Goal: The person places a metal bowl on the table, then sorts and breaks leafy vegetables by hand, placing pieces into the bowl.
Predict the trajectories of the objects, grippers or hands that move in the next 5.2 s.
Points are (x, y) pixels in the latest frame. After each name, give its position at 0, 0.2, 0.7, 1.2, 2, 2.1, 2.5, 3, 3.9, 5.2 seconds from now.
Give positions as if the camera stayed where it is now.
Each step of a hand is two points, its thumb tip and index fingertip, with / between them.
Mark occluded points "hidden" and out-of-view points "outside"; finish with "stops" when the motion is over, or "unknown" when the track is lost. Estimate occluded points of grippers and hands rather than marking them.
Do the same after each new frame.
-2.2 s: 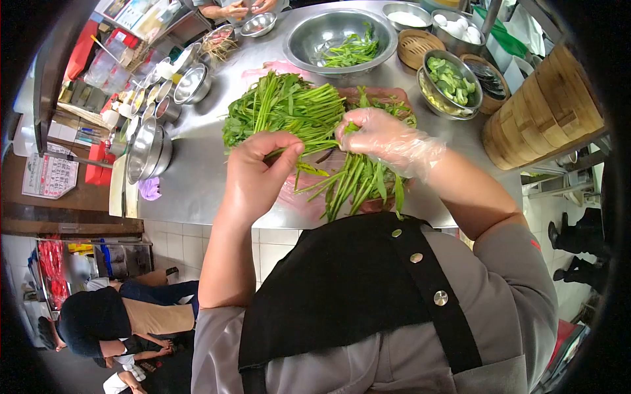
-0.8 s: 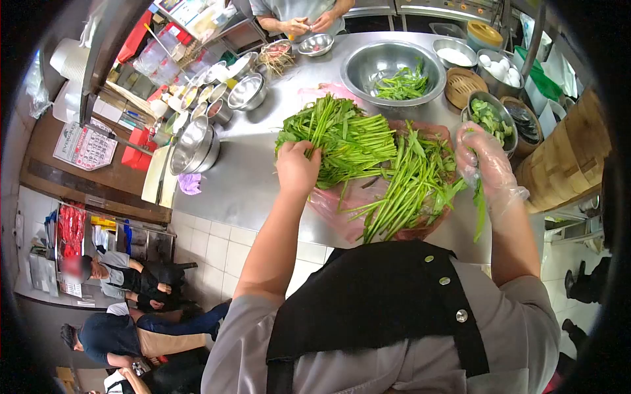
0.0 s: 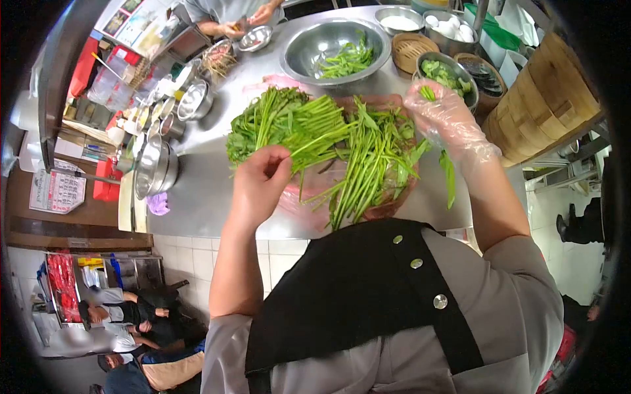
leafy water spinach sprigs: (439, 153) (437, 155) (442, 157) (441, 153) (445, 116) (411, 83) (357, 127) hidden hidden hidden
water spinach stalk bunch: (266, 118) (266, 118) (262, 121) (233, 101) (310, 124) (317, 131) (322, 158) (316, 150) (298, 139) hidden
left hand: (287, 161)/(288, 155) (331, 174)/(329, 160) (260, 155)/(253, 157) (227, 134)/(232, 137) (269, 153)/(271, 157) (277, 157)/(277, 160) (284, 163)/(281, 169) (283, 164)/(281, 171) (294, 160)/(294, 164) (359, 175)/(348, 153)
right hand: (404, 100)/(409, 100) (408, 101)/(412, 99) (408, 107)/(414, 108) (406, 110)/(412, 108) (405, 82)/(399, 75) (388, 92)/(379, 80) (360, 134)/(358, 126) (373, 87)/(376, 96) (351, 90)/(353, 97) (434, 72)/(428, 74)

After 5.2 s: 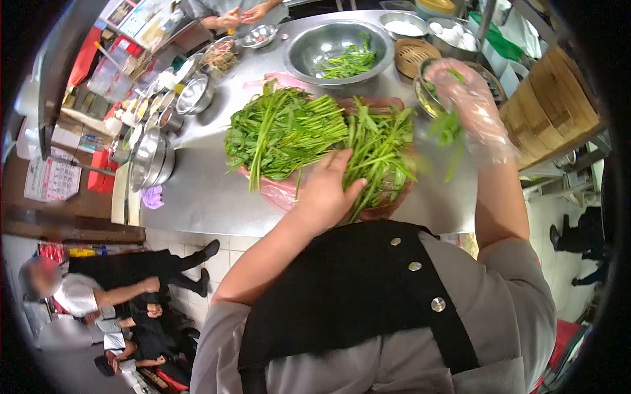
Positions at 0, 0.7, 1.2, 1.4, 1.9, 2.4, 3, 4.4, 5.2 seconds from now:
leafy water spinach sprigs: (448, 126) (453, 140) (453, 142) (451, 143) (454, 144) (452, 144) (460, 146) hidden hidden
water spinach stalk bunch: (263, 136) (270, 112) (271, 108) (271, 108) (271, 123) (241, 111) (321, 135) hidden hidden
left hand: (358, 175)/(347, 153) (260, 141)/(258, 139) (268, 140)/(269, 134) (288, 144)/(282, 135) (260, 158)/(256, 157) (218, 154)/(225, 158) (281, 170)/(284, 171) (243, 201)/(235, 195) (310, 177)/(304, 158)
right hand: (437, 77)/(431, 78) (441, 93)/(436, 97) (440, 96)/(434, 101) (439, 97)/(434, 103) (441, 100)/(436, 104) (439, 102)/(434, 105) (447, 103)/(441, 107) (338, 47)/(338, 26) (446, 160)/(447, 160)

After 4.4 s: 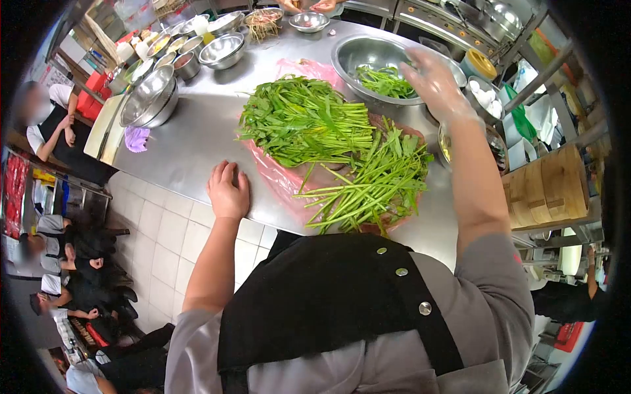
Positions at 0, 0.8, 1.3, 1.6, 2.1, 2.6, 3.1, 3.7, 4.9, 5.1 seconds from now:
water spinach stalk: hidden hidden hidden hidden (325, 156) (333, 154) (347, 164) (355, 161) (360, 163) (374, 150)
left hand: (240, 175)/(234, 166) (323, 175)/(326, 155) (306, 120)/(300, 121) (340, 172)/(340, 163) (324, 117)/(313, 120) (321, 115)/(314, 126) (325, 139)/(321, 142) (324, 142)/(323, 143) (357, 132)/(351, 128) (360, 128)/(356, 122)
right hand: (405, 69)/(410, 51) (447, 203)/(446, 203) (441, 194)/(442, 191) (442, 193)/(444, 192) (444, 191)/(445, 191) (446, 163)/(442, 159) (361, 167)/(363, 171) (374, 141)/(373, 149) (360, 144)/(353, 147) (367, 143)/(363, 145)

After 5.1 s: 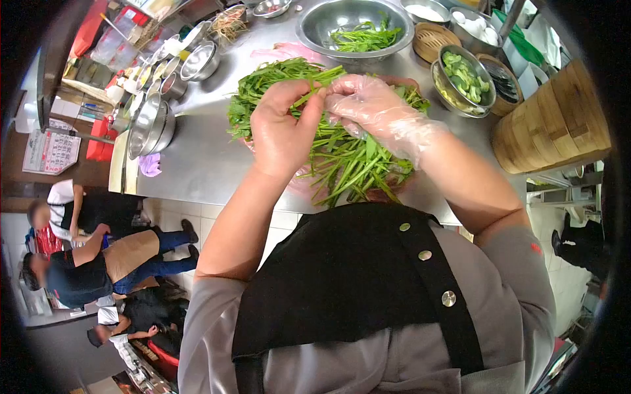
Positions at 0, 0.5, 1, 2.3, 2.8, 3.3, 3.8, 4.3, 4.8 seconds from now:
water spinach stalk: (340, 113) (434, 106) (449, 140) (410, 124) (407, 131) (399, 130) hidden hidden hidden
water spinach stalk: hidden hidden hidden (306, 127) (307, 128) (310, 115) (314, 114) (320, 112) (334, 110)
left hand: (317, 96)/(311, 91) (363, 126)/(348, 114) (310, 146)/(308, 143) (312, 112)/(305, 111) (308, 113)/(302, 110) (288, 82)/(279, 92) (291, 89)/(282, 102) (292, 90)/(288, 93) (298, 102)/(297, 124)
right hand: (327, 108)/(327, 112) (427, 58)/(427, 64) (439, 93)/(435, 94) (398, 85)/(398, 95) (395, 94)/(392, 105) (377, 108)/(377, 108) (341, 130)/(342, 122) (347, 127)/(352, 120) (354, 112)/(354, 109)

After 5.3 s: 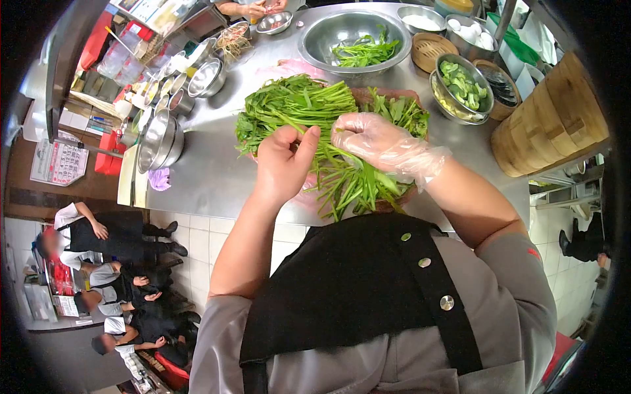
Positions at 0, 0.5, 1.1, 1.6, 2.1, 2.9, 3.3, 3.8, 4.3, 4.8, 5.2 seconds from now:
water spinach stalk: (340, 153) (359, 164) (435, 144) (433, 156) (429, 160) (411, 165) (377, 184) (368, 182) (439, 125) (371, 26) (354, 47)
water spinach stalk: hidden hidden hidden hidden hidden (316, 131) (323, 140) (327, 138) (369, 160) hidden hidden
left hand: (316, 131)/(308, 152) (339, 131)/(329, 138) (309, 135)/(303, 133) (328, 153)/(325, 147) (331, 151)/(329, 147) (293, 110)/(295, 117) (306, 119)/(302, 126) (322, 127)/(312, 134) (373, 154)/(358, 158) (322, 189)/(317, 194) (300, 196)/(299, 197)
right hand: (337, 141)/(338, 147) (345, 131)/(341, 136) (433, 95)/(432, 110) (428, 108)/(426, 120) (421, 110)/(420, 126) (376, 128)/(373, 132) (340, 155)/(339, 151) (341, 154)/(340, 150) (426, 71)/(422, 78) outside (384, 28)/(386, 22)

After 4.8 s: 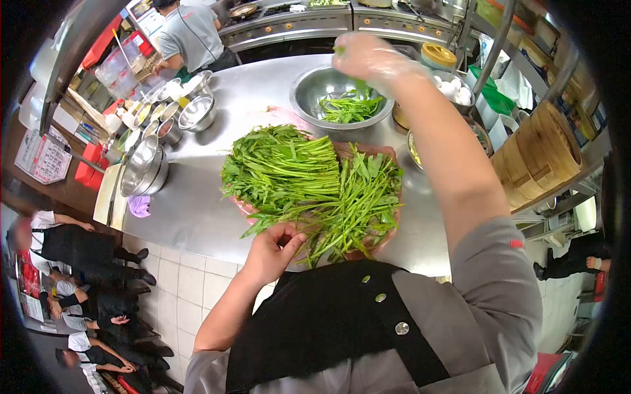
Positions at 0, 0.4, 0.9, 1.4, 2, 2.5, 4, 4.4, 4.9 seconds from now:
water spinach stalk: (362, 89) (344, 107) hidden hidden hidden hidden hidden hidden hidden
water spinach stalk: hidden hidden hidden (270, 195) (295, 203) (293, 216) (391, 226) (391, 239) (388, 233)
water spinach stalk: hidden hidden hidden hidden hidden hidden (273, 215) (294, 208) (266, 178)
left hand: (302, 238)/(297, 242) (280, 243)/(278, 244) (308, 207)/(306, 202) (263, 181)/(261, 183) (275, 187)/(281, 187) (290, 190)/(292, 188) (307, 231)/(300, 227) (296, 209)/(293, 205) (268, 177)/(269, 178)
right hand: (337, 59)/(342, 50) (374, 92)/(376, 84) (407, 200)/(406, 197) (388, 183)/(386, 179) (324, 202)/(319, 199) (313, 203)/(314, 200) (375, 192)/(375, 194) (370, 208)/(370, 210) (361, 200)/(361, 202)

